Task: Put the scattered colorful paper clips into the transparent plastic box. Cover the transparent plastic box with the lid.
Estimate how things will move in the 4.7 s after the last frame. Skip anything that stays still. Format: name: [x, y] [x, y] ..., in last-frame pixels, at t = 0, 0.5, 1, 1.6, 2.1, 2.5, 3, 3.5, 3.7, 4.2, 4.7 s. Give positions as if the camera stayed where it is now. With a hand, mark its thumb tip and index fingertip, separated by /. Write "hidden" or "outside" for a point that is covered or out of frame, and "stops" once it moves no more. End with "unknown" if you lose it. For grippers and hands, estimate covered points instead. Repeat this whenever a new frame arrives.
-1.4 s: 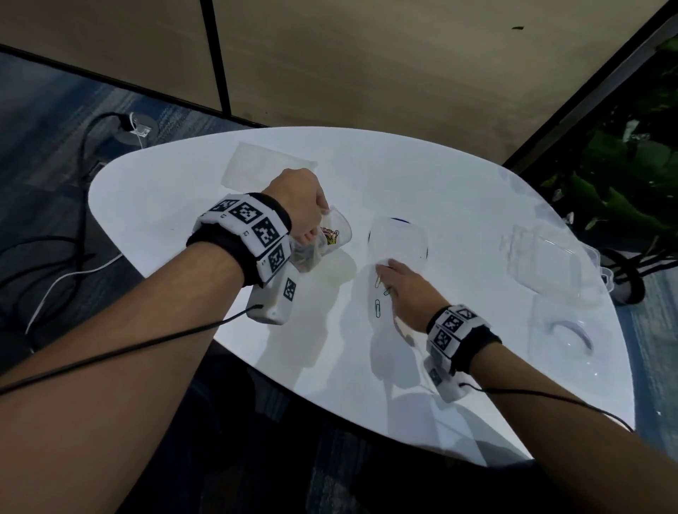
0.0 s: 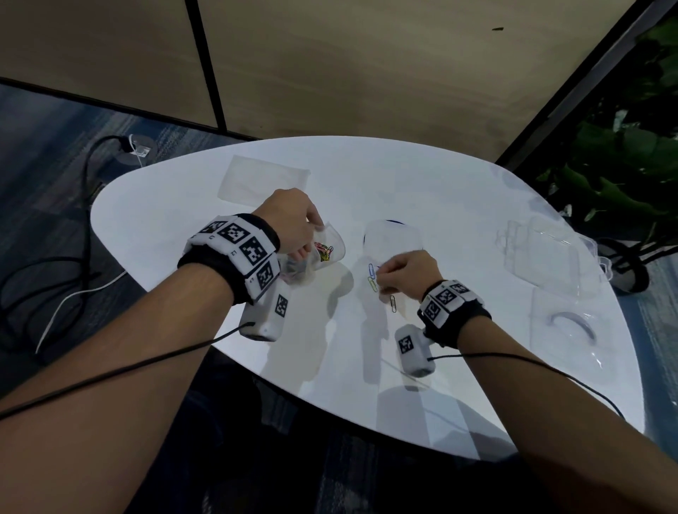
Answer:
clear bag of colorful paper clips: [315, 252] [312, 254] [304, 262] [301, 265] [307, 266] [312, 267] [319, 276] [355, 285] [358, 286] [350, 269] [364, 254]
black paper clip: [393, 304] [393, 304] [393, 304] [377, 323] [380, 333] [342, 264] hidden hidden hidden hidden hidden
left hand: [307, 226]/[322, 230] [308, 225]/[316, 232] [305, 229]/[318, 234] [305, 233]/[318, 237] [309, 236]/[317, 241] [308, 232]/[325, 239] [322, 230]/[332, 237] [339, 246]/[340, 236] [338, 242]/[336, 200] [313, 230]/[311, 207] [299, 208]/[278, 185]
right hand: [382, 286]/[382, 283] [377, 239]/[373, 237] [403, 298]/[400, 303] [399, 321]/[402, 329] [401, 321]/[395, 321] [362, 263]/[363, 259] [335, 274]/[333, 273] [345, 239]/[339, 235] [338, 237]/[334, 238] [382, 239]/[382, 245] [517, 272]/[528, 263]

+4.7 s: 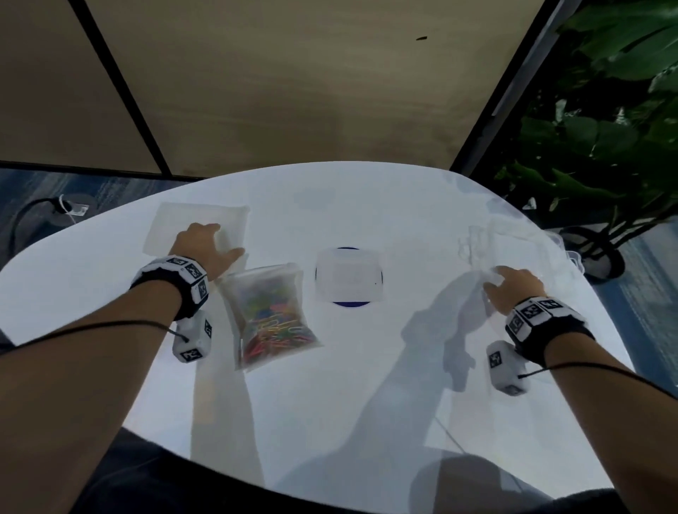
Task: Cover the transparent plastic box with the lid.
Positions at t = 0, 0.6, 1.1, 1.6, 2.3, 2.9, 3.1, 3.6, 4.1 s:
empty clear plastic bag: [197, 226] [295, 199] [399, 300] [393, 302] hidden hidden hidden hidden hidden
transparent plastic box: [516, 254] [406, 289] [404, 304] [404, 304] [391, 320] [397, 313] [399, 313] [400, 327] [402, 339]
transparent lid with handle: [554, 342] [554, 342] [547, 331] [533, 318] [382, 277] [395, 282] [396, 287] [394, 307] [395, 315]
left hand: [240, 251]/[215, 229] [274, 207]/[276, 209] [391, 300]/[387, 303] [373, 293]/[387, 290] [337, 273]/[331, 292] [365, 284]/[346, 271] [364, 294]/[346, 270] [358, 298]/[348, 293] [354, 312]/[348, 308]
right hand: [485, 283]/[496, 270] [378, 325]/[376, 331] [528, 333]/[573, 319] [525, 327]/[588, 317] [422, 265]/[418, 258] [439, 264]/[433, 263] [443, 276]/[443, 270] [435, 311]/[439, 307] [436, 310]/[453, 315]

